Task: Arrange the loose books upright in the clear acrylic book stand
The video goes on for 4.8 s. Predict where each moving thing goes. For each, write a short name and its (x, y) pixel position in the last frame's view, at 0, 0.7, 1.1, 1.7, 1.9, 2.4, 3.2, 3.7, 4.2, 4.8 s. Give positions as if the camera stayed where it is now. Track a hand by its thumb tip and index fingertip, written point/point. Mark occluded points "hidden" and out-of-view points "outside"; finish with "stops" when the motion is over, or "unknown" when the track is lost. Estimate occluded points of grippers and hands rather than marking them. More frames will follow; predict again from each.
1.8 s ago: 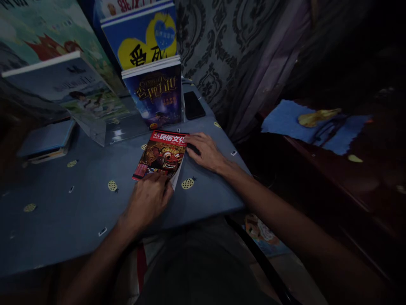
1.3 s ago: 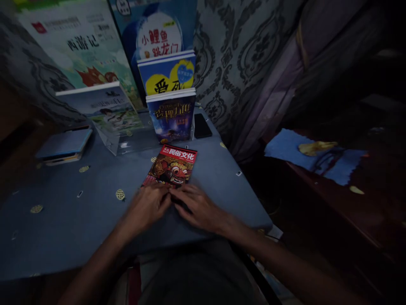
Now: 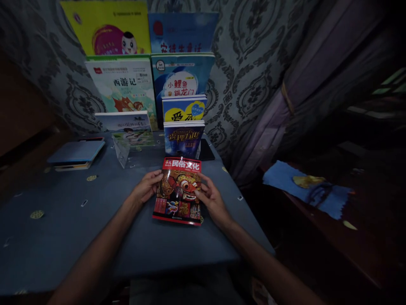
red book with mask cover and black back: (180, 190) (173, 203) (174, 202) (175, 202) (175, 203) (174, 205) (174, 203) (179, 207) (175, 196) (125, 134)
left hand: (167, 176)/(169, 173) (157, 197)/(161, 200) (151, 207)/(161, 203) (179, 236)/(183, 227) (178, 234)/(183, 227) (179, 242)/(182, 228) (163, 209)/(163, 195) (151, 212)/(164, 200) (154, 188)/(162, 182) (99, 133)/(108, 138)
right hand: (194, 189)/(196, 171) (195, 206)/(185, 205) (194, 220)/(182, 211) (193, 222)/(183, 212) (192, 223)/(184, 212) (192, 223)/(183, 213) (194, 221)/(184, 208) (195, 219)/(187, 204) (196, 206)/(185, 193) (150, 145)/(147, 148)

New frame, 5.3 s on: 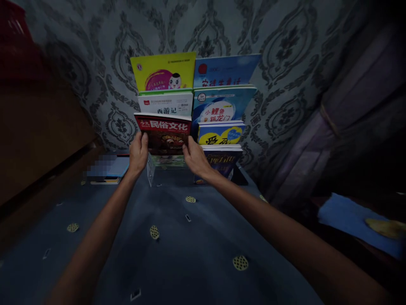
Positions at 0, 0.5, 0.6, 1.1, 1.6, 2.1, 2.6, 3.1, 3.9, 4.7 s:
red book with mask cover and black back: (165, 138) (164, 147) stops
left hand: (146, 133)/(148, 140) (149, 144)/(149, 146) (149, 145)/(148, 144) stops
right hand: (183, 145)/(178, 142) (177, 156)/(179, 142) (176, 156)/(179, 142) (178, 155)/(179, 142) stops

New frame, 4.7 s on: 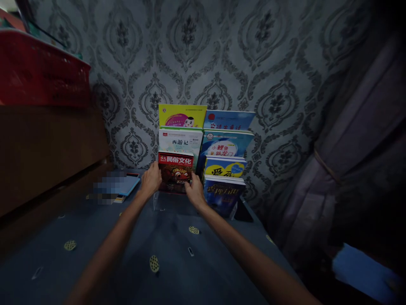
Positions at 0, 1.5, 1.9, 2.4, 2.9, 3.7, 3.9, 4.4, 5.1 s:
plain grey-blue notebook: (117, 186) (117, 185) (116, 188) (117, 212) (164, 259) (189, 289) (190, 291) (189, 289) (194, 277)
left hand: (159, 170)/(159, 168) (131, 193)/(124, 187) (124, 198)/(123, 193) (115, 228)/(120, 225) (163, 303)/(180, 301) outside outside outside/(177, 271) outside
right hand: (186, 182)/(187, 171) (188, 239)/(185, 221) (189, 243)/(183, 228) (187, 245)/(180, 234) (166, 286)/(152, 273) (185, 257)/(180, 237) (188, 260)/(182, 239) (191, 259)/(185, 239) (205, 267)/(196, 246)

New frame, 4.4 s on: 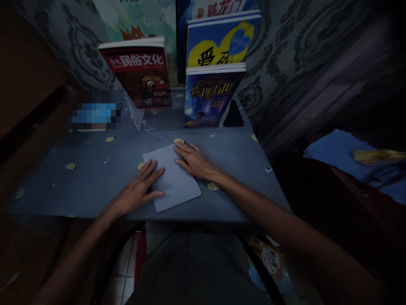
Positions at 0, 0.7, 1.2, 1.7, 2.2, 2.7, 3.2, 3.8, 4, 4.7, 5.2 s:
plain grey-blue notebook: (171, 176) (171, 168) (172, 168) (171, 168) (170, 169) (171, 170) (169, 167) (172, 169) (172, 169) (176, 157) (176, 156)
left hand: (161, 192)/(163, 169) (175, 191)/(191, 189) (171, 200)/(189, 197) (140, 197)/(153, 190) (139, 198)/(153, 192) (139, 192)/(152, 189) (138, 177)/(148, 175) (167, 192)/(163, 174) (176, 200)/(172, 175) (173, 152)/(179, 150) (190, 155)/(202, 151)
right hand: (175, 160)/(171, 148) (187, 163)/(181, 151) (187, 164)/(183, 151) (173, 184)/(165, 181) (154, 171)/(148, 168) (159, 151)/(154, 147) (151, 199)/(143, 194) (180, 158)/(172, 153) (182, 154)/(177, 147) (205, 153)/(197, 148) (210, 148)/(204, 136)

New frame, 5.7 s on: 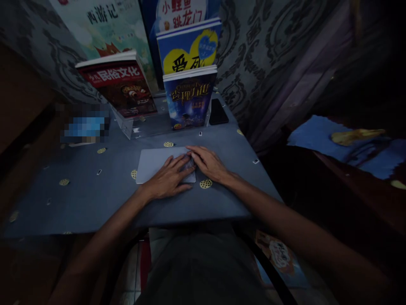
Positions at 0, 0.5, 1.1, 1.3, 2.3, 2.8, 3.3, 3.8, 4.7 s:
plain grey-blue notebook: (166, 165) (168, 152) (168, 150) (169, 150) (169, 151) (168, 152) (160, 145) (174, 134) (179, 137)
left hand: (190, 184)/(196, 168) (193, 165)/(200, 160) (150, 149)/(158, 146) (139, 151)/(148, 148) (153, 171)/(162, 159) (145, 153)/(153, 148) (131, 143)/(138, 142) (184, 163)/(172, 132) (183, 158)/(189, 155)
right hand: (191, 154)/(182, 148) (193, 150)/(185, 143) (190, 153)/(184, 148) (190, 153)/(183, 148) (175, 170)/(168, 156) (174, 156)/(169, 157) (173, 141)/(174, 149) (180, 132)/(174, 134) (191, 139)/(184, 132)

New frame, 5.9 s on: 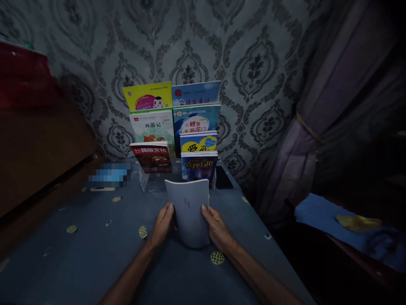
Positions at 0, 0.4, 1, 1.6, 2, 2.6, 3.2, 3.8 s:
plain grey-blue notebook: (189, 211) (188, 205) (177, 204) (146, 185) (147, 165) (153, 154) (156, 162) (156, 161)
left hand: (173, 203)/(178, 210) (175, 206)/(172, 197) (159, 198)/(161, 195) (139, 175)/(135, 169) (141, 162)/(135, 155) (141, 159)/(137, 154) (145, 162)/(140, 153) (144, 162)/(142, 154)
right hand: (202, 204)/(190, 207) (196, 208)/(194, 216) (189, 206)/(186, 208) (167, 183)/(160, 174) (167, 164)/(160, 155) (167, 158)/(166, 149) (166, 164)/(169, 151) (166, 166)/(170, 155)

